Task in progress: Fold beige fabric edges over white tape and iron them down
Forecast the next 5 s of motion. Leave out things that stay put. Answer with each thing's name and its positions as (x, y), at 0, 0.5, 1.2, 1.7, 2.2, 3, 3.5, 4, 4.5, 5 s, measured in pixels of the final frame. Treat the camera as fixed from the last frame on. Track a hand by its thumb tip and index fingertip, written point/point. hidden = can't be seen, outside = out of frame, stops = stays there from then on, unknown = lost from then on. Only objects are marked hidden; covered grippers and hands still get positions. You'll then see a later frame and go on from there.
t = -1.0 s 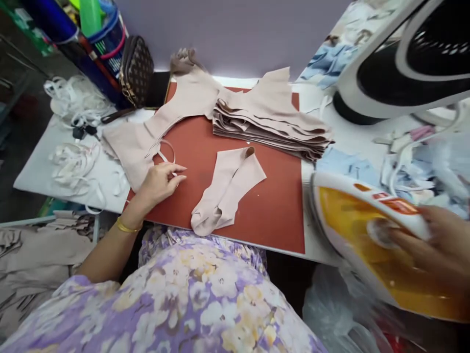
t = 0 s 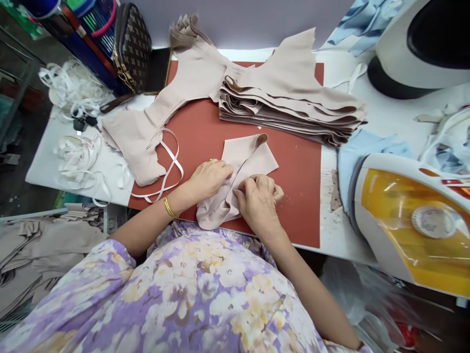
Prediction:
beige fabric piece: (239, 178) (232, 181) outside (293, 79) stops
beige fabric piece: hidden hidden hidden (162, 105) (146, 123) (198, 166) (225, 173) (226, 171) (232, 174) (231, 177)
left hand: (225, 180)/(227, 177) (217, 179)/(220, 180) outside (152, 119)/(151, 108) (126, 134)/(129, 135) (197, 234)/(200, 230) (195, 136)/(195, 132) (181, 141)/(175, 139) (225, 157)/(223, 159) (174, 153)/(176, 152)
right hand: (237, 190)/(240, 188) (245, 194)/(242, 196) outside (356, 112)/(349, 107) (255, 160)/(252, 163) (230, 133)/(239, 128) (285, 149)/(303, 139) unknown

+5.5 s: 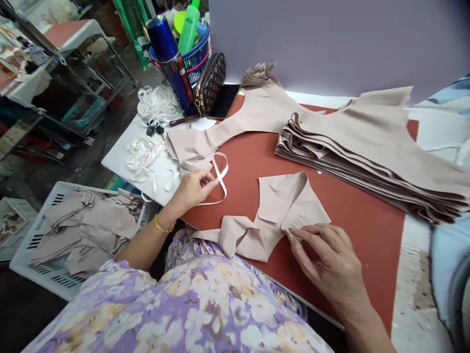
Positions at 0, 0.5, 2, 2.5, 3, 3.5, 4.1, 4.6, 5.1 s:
yellow and white iron: outside outside outside outside (412, 341) (354, 324) (347, 316) (337, 304) (339, 315)
long white tape strip: (219, 176) (219, 161) (223, 173) (225, 173) (224, 172) (224, 174) stops
left hand: (216, 181)/(212, 183) (227, 138)/(214, 142) (288, 226)/(288, 229) (287, 233)/(288, 238) (287, 233)/(287, 238) (277, 225)/(277, 227) (267, 220)/(266, 223) (268, 221)/(266, 224) (267, 225)/(267, 225)
right hand: (291, 236)/(290, 231) (288, 237)/(285, 231) (300, 250)/(298, 239) unknown

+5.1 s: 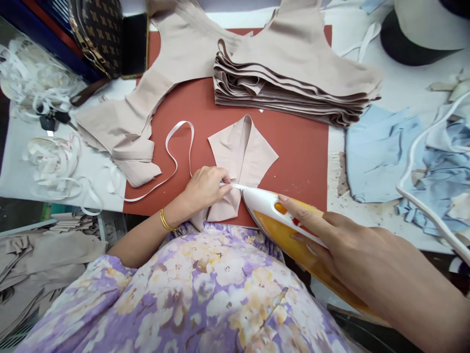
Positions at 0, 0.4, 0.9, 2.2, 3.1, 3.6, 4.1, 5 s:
yellow and white iron: (297, 233) (317, 232) (308, 231) (293, 217) (274, 213) (264, 216) (263, 215) (286, 177)
long white tape strip: (171, 153) (171, 152) (170, 151) (172, 152) (154, 171) (153, 170) (150, 156) (165, 165)
left hand: (229, 186)/(229, 185) (233, 182)/(230, 184) (230, 178)/(228, 182) (229, 179)/(228, 182) (210, 176)/(210, 180) (211, 180)/(211, 182) (200, 159)/(201, 154) (227, 179)/(223, 170)
right hand: (320, 237)/(285, 200) (338, 239)/(313, 199) (327, 235)/(294, 199) (316, 220)/(276, 191) (299, 211)/(257, 184) (285, 213)/(252, 184) (282, 212)/(249, 181) (257, 178)/(231, 165)

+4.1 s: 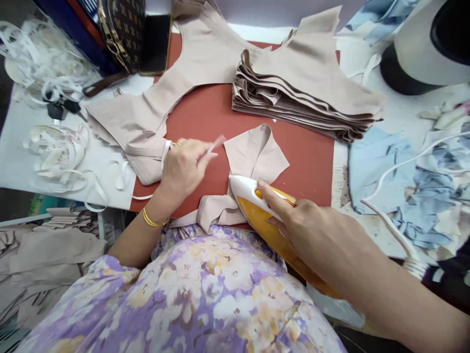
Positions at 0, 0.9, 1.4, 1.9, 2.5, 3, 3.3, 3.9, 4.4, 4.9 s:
yellow and white iron: (279, 221) (301, 187) (351, 232) (415, 214) (423, 216) stops
long white tape strip: (167, 155) (178, 164) stops
short white tape backing strip: hidden hidden hidden (251, 187) (233, 180) (249, 191) (258, 197) hidden hidden hidden
left hand: (219, 161)/(218, 157) (242, 183)/(238, 174) (272, 185)/(276, 177) (232, 171)/(233, 172) (231, 174)/(232, 173) (232, 174)/(232, 173) (241, 174)/(244, 175) (244, 187)/(245, 182) (230, 174)/(233, 171) (209, 218)/(212, 208)
right hand: (296, 219)/(263, 187) (275, 184)/(247, 170) (345, 218)/(314, 185) (346, 180)/(356, 162) (238, 180)/(237, 184) (249, 191)/(249, 195) (266, 204)/(265, 208) (310, 245)/(306, 241) (257, 192)/(253, 189) (265, 211)/(264, 206)

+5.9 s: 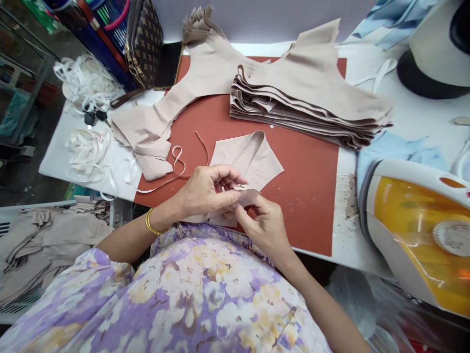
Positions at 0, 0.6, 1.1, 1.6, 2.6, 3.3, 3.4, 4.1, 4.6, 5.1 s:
left hand: (240, 195)/(245, 186) (251, 191)/(248, 191) (247, 193)/(245, 196) (248, 194)/(241, 199) (247, 194)/(241, 198) (239, 193)/(235, 197) (239, 194)/(234, 198) (239, 193)/(234, 198) stops
right hand: (232, 204)/(231, 200) (267, 199)/(258, 194) (283, 202)/(275, 193) (261, 217)/(255, 207) (259, 213)/(255, 203) (253, 204)/(254, 199) (250, 204)/(254, 200) (251, 198)/(255, 208) (253, 194)/(256, 208) (255, 194)/(258, 208)

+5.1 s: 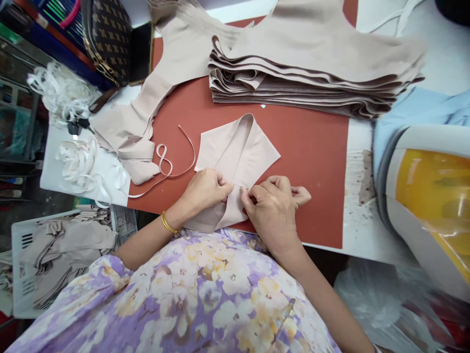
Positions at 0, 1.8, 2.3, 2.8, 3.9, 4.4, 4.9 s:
yellow and white iron: (432, 206) (325, 228) (287, 212) (271, 220) (295, 235) (295, 235) hidden
beige fabric piece: (236, 167) (230, 172) (233, 156) (216, 171) (205, 174) (211, 164) (217, 170)
left hand: (232, 186)/(226, 195) (221, 186)/(225, 167) (245, 199)/(239, 185) (191, 204)/(195, 200) (172, 174)/(180, 177) (190, 171)/(188, 177) (198, 178)/(200, 178)
right hand: (247, 187)/(252, 203) (357, 232)/(343, 186) (327, 229)/(267, 185) (295, 216)/(267, 182) (190, 216)/(188, 217) (210, 181)/(207, 187) unknown

